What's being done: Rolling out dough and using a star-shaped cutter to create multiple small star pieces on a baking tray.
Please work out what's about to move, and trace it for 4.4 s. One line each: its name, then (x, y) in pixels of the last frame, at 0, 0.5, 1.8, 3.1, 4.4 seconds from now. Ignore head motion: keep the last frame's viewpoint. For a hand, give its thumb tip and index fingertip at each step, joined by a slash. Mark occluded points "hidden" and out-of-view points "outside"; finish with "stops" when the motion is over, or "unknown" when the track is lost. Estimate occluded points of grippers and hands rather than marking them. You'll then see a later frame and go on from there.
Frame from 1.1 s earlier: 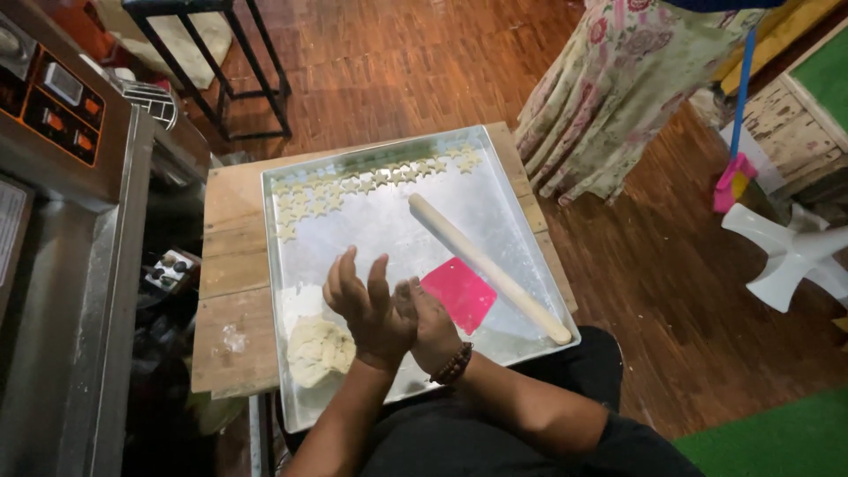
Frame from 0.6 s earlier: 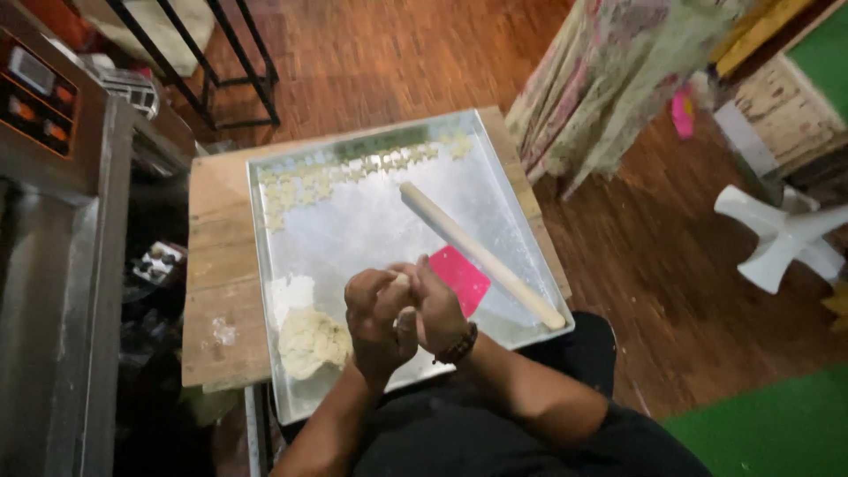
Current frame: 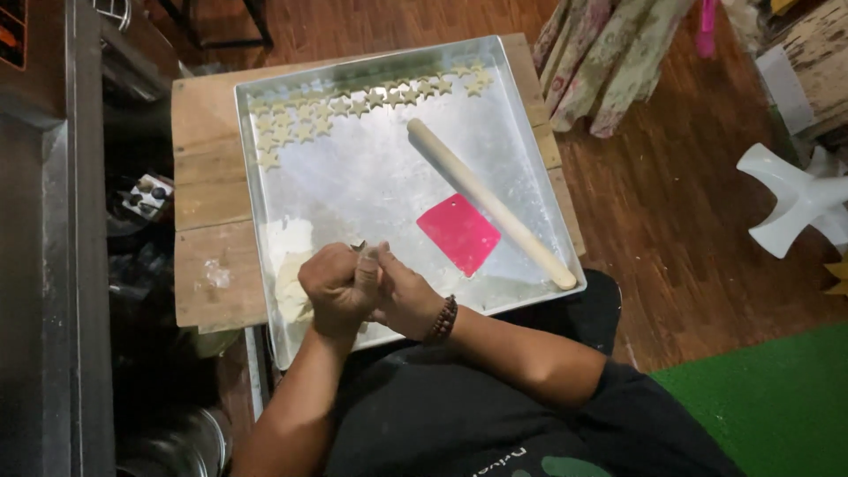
left hand: (371, 248)/(368, 282) (392, 233)/(374, 205) (440, 265)/(427, 276) (420, 247)/(408, 263) (429, 259)/(419, 234)
right hand: (385, 244)/(339, 266) (382, 234)/(376, 229) (425, 206)/(363, 221) (412, 219)/(369, 241) (433, 209)/(389, 225)

